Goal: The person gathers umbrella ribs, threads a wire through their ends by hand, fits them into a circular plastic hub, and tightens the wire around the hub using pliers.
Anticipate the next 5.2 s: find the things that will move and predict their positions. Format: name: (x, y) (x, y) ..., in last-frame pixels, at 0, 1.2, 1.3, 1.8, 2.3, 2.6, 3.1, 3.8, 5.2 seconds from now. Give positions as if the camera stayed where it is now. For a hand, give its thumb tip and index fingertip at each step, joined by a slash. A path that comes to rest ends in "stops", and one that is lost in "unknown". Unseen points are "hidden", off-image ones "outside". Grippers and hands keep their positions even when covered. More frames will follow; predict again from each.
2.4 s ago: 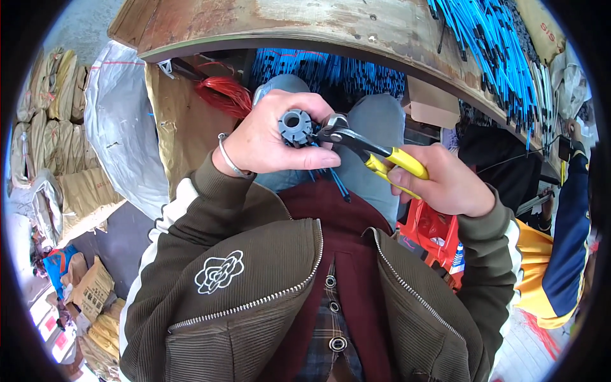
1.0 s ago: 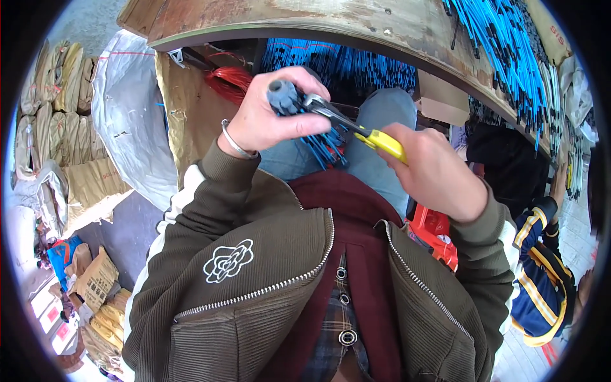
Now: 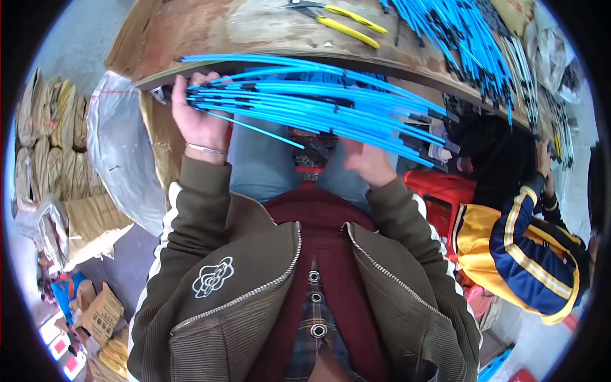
bundle of blue umbrella ribs: (315, 107) (317, 181) (315, 180) (318, 187) (308, 163) (299, 159) (310, 151) (323, 135) (329, 144)
thin metal wire: hidden (314, 169) (312, 173) (303, 174) (314, 138) (320, 140) (317, 126) (327, 114) (320, 123)
left hand: (179, 78)/(194, 86) (301, 167)/(302, 155) (297, 168)/(300, 159) (302, 180)/(307, 171) (281, 161)/(288, 154) (260, 150)/(269, 148) (292, 144)/(293, 141) (308, 134)/(310, 132) (316, 129)/(304, 133)
right hand: (347, 161)/(342, 100) (329, 201)/(312, 140) (336, 200)/(310, 151) (314, 187)/(312, 164) (315, 163)/(326, 127) (329, 167)/(339, 131) (318, 142)/(336, 112) (326, 123)/(340, 85) (319, 139)/(340, 109)

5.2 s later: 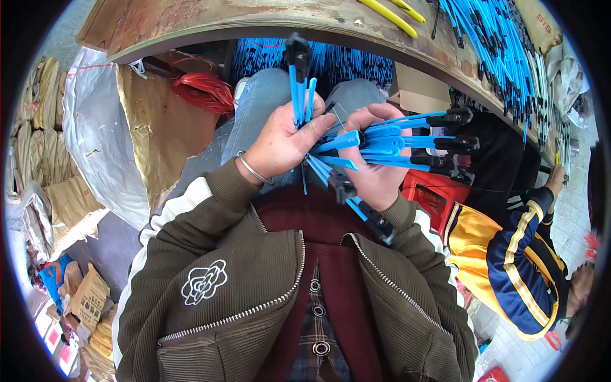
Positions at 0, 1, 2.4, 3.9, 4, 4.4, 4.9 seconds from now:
bundle of blue umbrella ribs: (348, 143) (366, 154) (297, 174) (310, 147) (312, 146) (314, 130) (318, 138)
thin metal wire: (339, 117) hidden (299, 156) (328, 112) (318, 121) (324, 127) (323, 128)
left hand: (331, 122)/(316, 124) (348, 137)/(343, 127) (277, 194)/(303, 168) (300, 147)/(308, 131) (298, 131)/(302, 116) (312, 135)/(309, 125) (315, 154)/(323, 122)
right hand: (337, 138)/(370, 104) (354, 128)/(380, 98) (316, 186)/(309, 160) (306, 164)/(312, 132) (311, 154)/(323, 127) (309, 153)/(315, 125) (311, 154)/(320, 136)

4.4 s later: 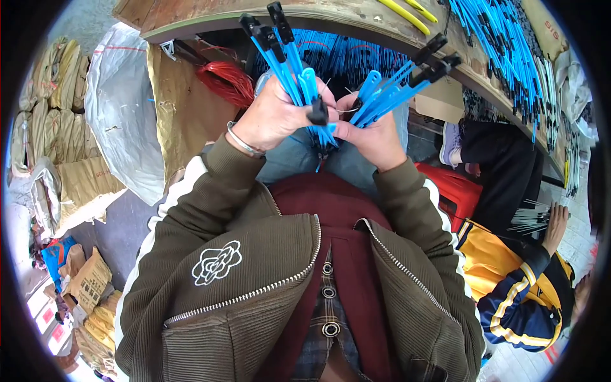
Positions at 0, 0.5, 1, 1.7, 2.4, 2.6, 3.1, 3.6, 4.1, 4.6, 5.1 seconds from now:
bundle of blue umbrella ribs: (334, 110) (337, 119) (332, 133) (324, 125) (324, 114) (323, 106) (323, 116) (312, 135) (320, 138) stops
grey circular plastic hub: hidden hidden hidden hidden hidden hidden outside (313, 104) (322, 117) (322, 117) (328, 112)
thin metal wire: (344, 108) (343, 110) (334, 126) hidden hidden hidden hidden (310, 130) (322, 134) (323, 132) (318, 129)
left hand: (333, 113)/(330, 104) (335, 129)/(344, 102) (333, 119)/(336, 107) (291, 104)/(296, 108) outside outside unknown
right hand: (328, 132)/(335, 108) (330, 136)/(339, 120) (329, 150)/(340, 134) (324, 149)/(334, 130) (329, 126)/(320, 109) (332, 121)/(328, 107) (329, 136)/(339, 120) (314, 149)/(325, 130) (322, 154)/(333, 130) (320, 148)/(322, 123) (319, 140)/(322, 121)

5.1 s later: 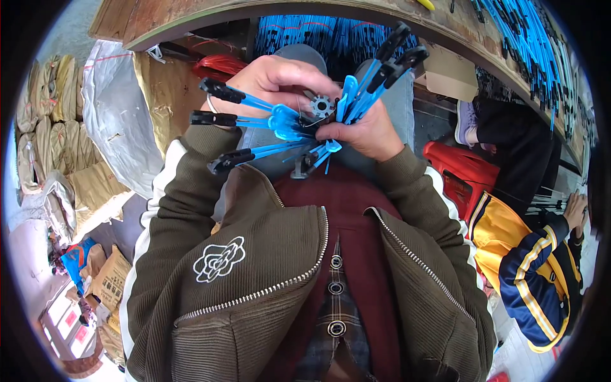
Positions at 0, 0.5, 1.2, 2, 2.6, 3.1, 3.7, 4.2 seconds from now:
bundle of blue umbrella ribs: (315, 129) (317, 113) (335, 112) (346, 134) (347, 135) (348, 129) (347, 137) (342, 142)
grey circular plastic hub: (322, 106) (320, 97) (332, 96) (340, 114) (351, 112) (351, 108) (350, 124) (345, 124)
thin metal wire: (315, 122) (324, 106) (347, 93) (361, 125) (374, 102) (366, 106) hidden hidden
left hand: (305, 113)/(332, 95) (308, 127)/(321, 86) (333, 115)/(333, 90) (336, 129)/(343, 108) (350, 128)/(358, 93) (339, 124)/(353, 79) (338, 138)/(366, 103) (332, 132)/(366, 97)
right hand: (316, 136)/(319, 113) (312, 124)/(320, 106) (332, 125)/(343, 97) (368, 146)/(362, 136) (358, 126)/(363, 107) (356, 133)/(360, 115) (353, 141)/(358, 125) (350, 152)/(323, 106)

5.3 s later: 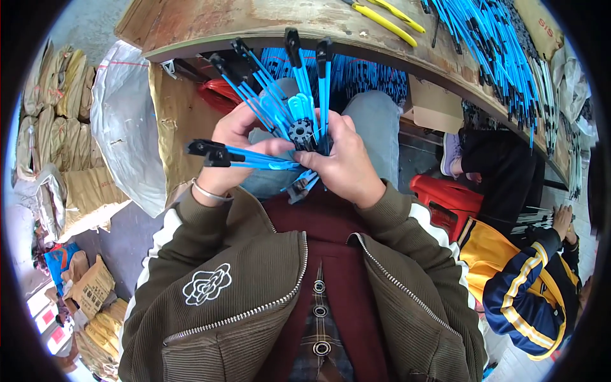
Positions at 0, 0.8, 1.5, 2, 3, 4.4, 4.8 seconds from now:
yellow-handled pliers: (384, 16) (384, 16) (384, 16) (384, 16) (384, 16) (394, 158) (376, 157)
bundle of blue umbrella ribs: (294, 134) (302, 142) (315, 151) (312, 142) (327, 124) (306, 154) (324, 154)
grey circular plastic hub: (302, 132) (307, 137) (314, 149) (309, 148) (320, 126) (303, 151) (316, 151)
thin metal wire: hidden (321, 138) (330, 149) hidden hidden (321, 152) (332, 153)
left hand: (286, 146)/(279, 114) (316, 153)/(314, 123) (323, 167)/(319, 138) (323, 168)/(324, 143) (334, 140)/(331, 124) (325, 171)/(328, 146) (337, 177)/(342, 140)
right hand: (302, 157)/(311, 113) (319, 152)/(344, 111) (324, 163)/(327, 142) (329, 162)/(330, 149) (352, 139)/(343, 134) (383, 192)/(387, 139) (395, 165)/(388, 144)

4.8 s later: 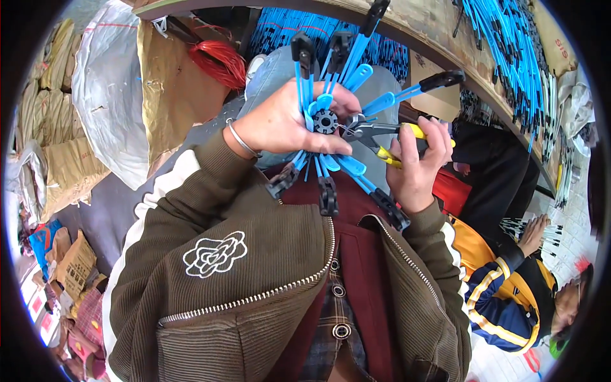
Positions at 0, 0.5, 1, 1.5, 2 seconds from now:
yellow-handled pliers: (387, 137) (390, 119) (386, 138) (372, 145) (375, 136)
bundle of blue umbrella ribs: (332, 126) (346, 98) (345, 94) (324, 115) (333, 105)
grey circular plastic hub: (325, 122) (350, 108) (334, 112) (318, 117) (326, 107)
left hand: (345, 153)/(354, 114) (342, 135)/(344, 104) (342, 135)/(349, 108) (332, 152)/(344, 120) (338, 145)/(352, 113)
right hand: (400, 146)/(400, 125) (413, 148)/(400, 120) (397, 163)/(392, 128) (386, 189)/(387, 134) (392, 174)/(389, 127)

